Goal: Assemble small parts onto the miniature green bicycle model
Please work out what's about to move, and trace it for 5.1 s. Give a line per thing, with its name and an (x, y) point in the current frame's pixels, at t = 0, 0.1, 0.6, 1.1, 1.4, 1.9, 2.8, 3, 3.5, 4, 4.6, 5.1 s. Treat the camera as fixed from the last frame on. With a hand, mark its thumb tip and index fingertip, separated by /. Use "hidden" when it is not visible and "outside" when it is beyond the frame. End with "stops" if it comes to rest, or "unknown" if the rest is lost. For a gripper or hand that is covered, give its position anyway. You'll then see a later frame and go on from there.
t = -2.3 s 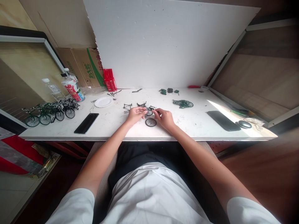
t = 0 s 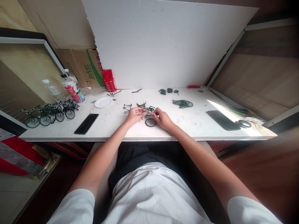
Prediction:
left hand: (148, 113)/(145, 111) (148, 114)/(145, 111) (148, 113)/(145, 111) (148, 112)/(146, 110) (149, 114)/(148, 112) (150, 115)/(149, 113) (150, 114)/(150, 116) (150, 115)/(150, 115) (150, 117)/(150, 114) (150, 117)/(150, 115) (150, 116)/(149, 114) (148, 112)/(146, 111)
right hand: (151, 113)/(154, 115) (152, 113)/(155, 116) (152, 114)/(154, 114) (153, 111)/(153, 114) (148, 117)/(150, 108) (148, 119)/(148, 109) (148, 119)/(147, 108) (147, 119)/(147, 108) (148, 119)/(147, 109) (148, 120)/(147, 110) (147, 120)/(147, 110) (152, 114)/(149, 111)

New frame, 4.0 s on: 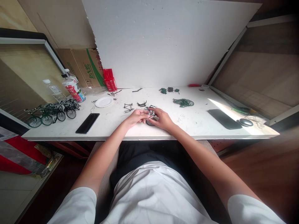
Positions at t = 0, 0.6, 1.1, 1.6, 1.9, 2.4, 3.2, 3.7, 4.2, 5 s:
left hand: (151, 116)/(150, 114) (151, 115)/(150, 113) (149, 112)/(147, 110) (150, 112)/(147, 110) (149, 112)/(146, 109) (149, 112)/(146, 110) (149, 113)/(147, 111) (150, 113)/(148, 112) (150, 111)/(148, 111) (147, 110)/(148, 111)
right hand: (148, 119)/(147, 109) (148, 119)/(148, 109) (153, 113)/(149, 111) (155, 112)/(149, 108) (154, 112)/(150, 108) (153, 111)/(149, 110) (153, 113)/(149, 112) (153, 112)/(151, 112) (152, 113)/(150, 112) (150, 109)/(150, 117)

